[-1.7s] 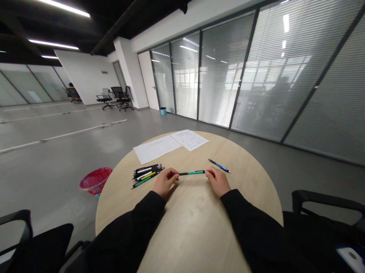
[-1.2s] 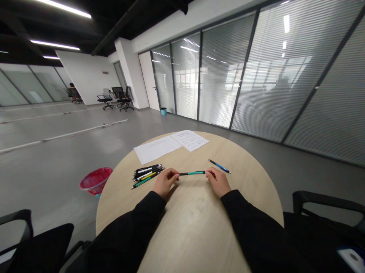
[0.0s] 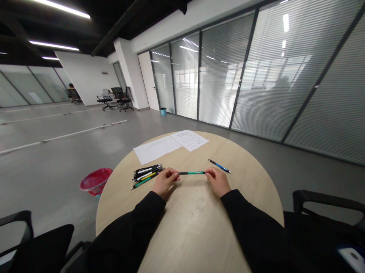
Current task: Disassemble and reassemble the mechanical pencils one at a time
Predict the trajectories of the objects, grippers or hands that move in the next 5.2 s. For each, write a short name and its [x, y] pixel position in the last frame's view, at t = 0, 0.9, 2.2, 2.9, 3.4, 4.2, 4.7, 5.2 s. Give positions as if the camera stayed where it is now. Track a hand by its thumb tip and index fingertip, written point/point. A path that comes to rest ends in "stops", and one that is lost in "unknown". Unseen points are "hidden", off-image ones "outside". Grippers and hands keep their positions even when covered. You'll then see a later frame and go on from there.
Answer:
right hand: [207, 173]/[205, 173] [208, 172]/[207, 176] [207, 172]/[205, 173] [207, 171]/[206, 175] [207, 172]/[208, 177] [208, 171]/[208, 178] stops

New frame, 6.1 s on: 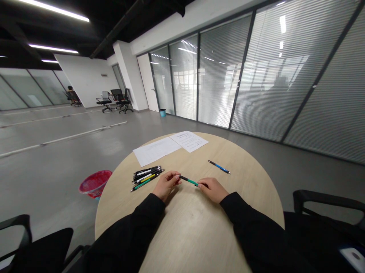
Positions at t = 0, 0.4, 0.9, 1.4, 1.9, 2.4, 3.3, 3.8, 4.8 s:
green mechanical pencil with black grip: [191, 181] [191, 181] [191, 180] [191, 179] [192, 179] [192, 179] [192, 180] [192, 179] [196, 176]
left hand: [181, 176]/[180, 176] [181, 176]/[180, 178] [181, 176]/[178, 180] [182, 176]/[179, 178] [182, 177]/[180, 179] [182, 177]/[181, 178] [182, 175]/[178, 184] [182, 178]/[180, 179] [178, 179]/[177, 180]
right hand: [199, 185]/[197, 191] [199, 183]/[198, 186] [199, 182]/[198, 184] [199, 182]/[198, 184] [199, 181]/[198, 183] [200, 181]/[199, 183] [200, 181]/[198, 183] [201, 181]/[199, 183] [203, 179]/[201, 181]

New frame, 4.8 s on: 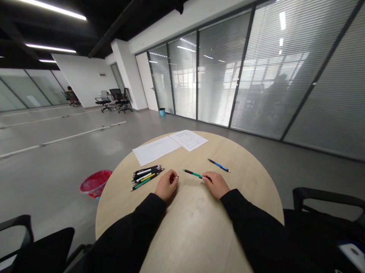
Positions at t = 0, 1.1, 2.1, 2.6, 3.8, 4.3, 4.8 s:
thin dark inner tube: hidden hidden [180, 170] [183, 174] [189, 178] [190, 178] [193, 180]
small metal cone tip: [177, 177] hidden [181, 184] stops
left hand: [178, 178]/[177, 179] [181, 178]/[181, 178] [172, 170]/[171, 174] [177, 173]/[176, 177] [180, 176]/[178, 179] [178, 175]/[176, 178] [177, 180]/[177, 182]
right hand: [203, 178]/[201, 180] [202, 179]/[200, 182] [210, 173]/[208, 174] [205, 176]/[205, 181] [199, 180]/[199, 179] [201, 180]/[201, 182] [202, 182]/[203, 185]

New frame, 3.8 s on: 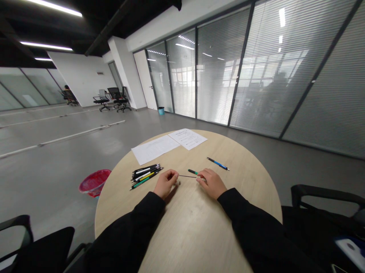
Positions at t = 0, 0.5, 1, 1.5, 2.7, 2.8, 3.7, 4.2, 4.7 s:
green mechanical pencil with black grip: [197, 174] [197, 174] [197, 174] [197, 174] [198, 174] [199, 174] [202, 167] [203, 164] [200, 167]
thin dark inner tube: [188, 177] [189, 177] [192, 178] [192, 179] [193, 180] [193, 180] [195, 177] [185, 167] [178, 165]
left hand: [179, 175]/[177, 178] [177, 173]/[176, 177] [176, 178]/[176, 180] [176, 179]/[176, 181] [169, 174]/[168, 180] [172, 174]/[171, 179] [192, 176]/[192, 179] [178, 169]/[181, 171] [173, 168]/[175, 169]
right hand: [198, 178]/[198, 178] [200, 178]/[200, 181] [201, 181]/[202, 184] [201, 182]/[203, 185] [209, 174]/[209, 177] [208, 175]/[207, 177] [211, 172]/[211, 174] [211, 171]/[209, 171] [210, 172]/[208, 173]

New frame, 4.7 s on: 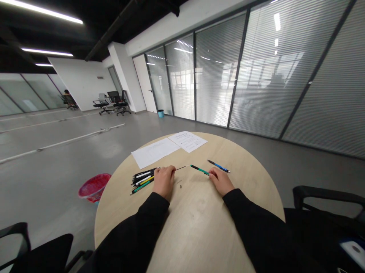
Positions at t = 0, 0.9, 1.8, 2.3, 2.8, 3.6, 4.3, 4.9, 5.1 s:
green mechanical pencil with black grip: [201, 170] [200, 171] [196, 175] stops
thin dark inner tube: [179, 168] [181, 171] [183, 174] hidden hidden hidden hidden hidden hidden
left hand: [174, 171]/[176, 172] [174, 173]/[178, 174] [182, 178]/[183, 172] [181, 175]/[182, 178] [182, 176]/[183, 178] [179, 173]/[180, 174] [178, 180]/[178, 184] [177, 176]/[178, 179] [178, 176]/[179, 178]
right hand: [210, 175]/[209, 176] [211, 174]/[209, 176] [207, 177]/[203, 178] stops

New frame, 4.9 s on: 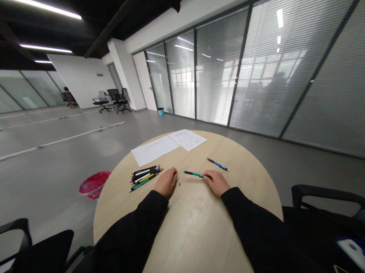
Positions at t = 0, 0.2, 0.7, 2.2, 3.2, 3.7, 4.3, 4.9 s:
small metal cone tip: [180, 184] [180, 184] [180, 184] [180, 184] [181, 178] [182, 175] [182, 175] [184, 170]
left hand: [177, 174]/[177, 177] [177, 174]/[178, 176] [178, 174]/[178, 176] [179, 174]/[180, 175] [181, 175]/[181, 177] [183, 175]/[181, 178] [183, 175]/[182, 176] [184, 180]/[178, 186]

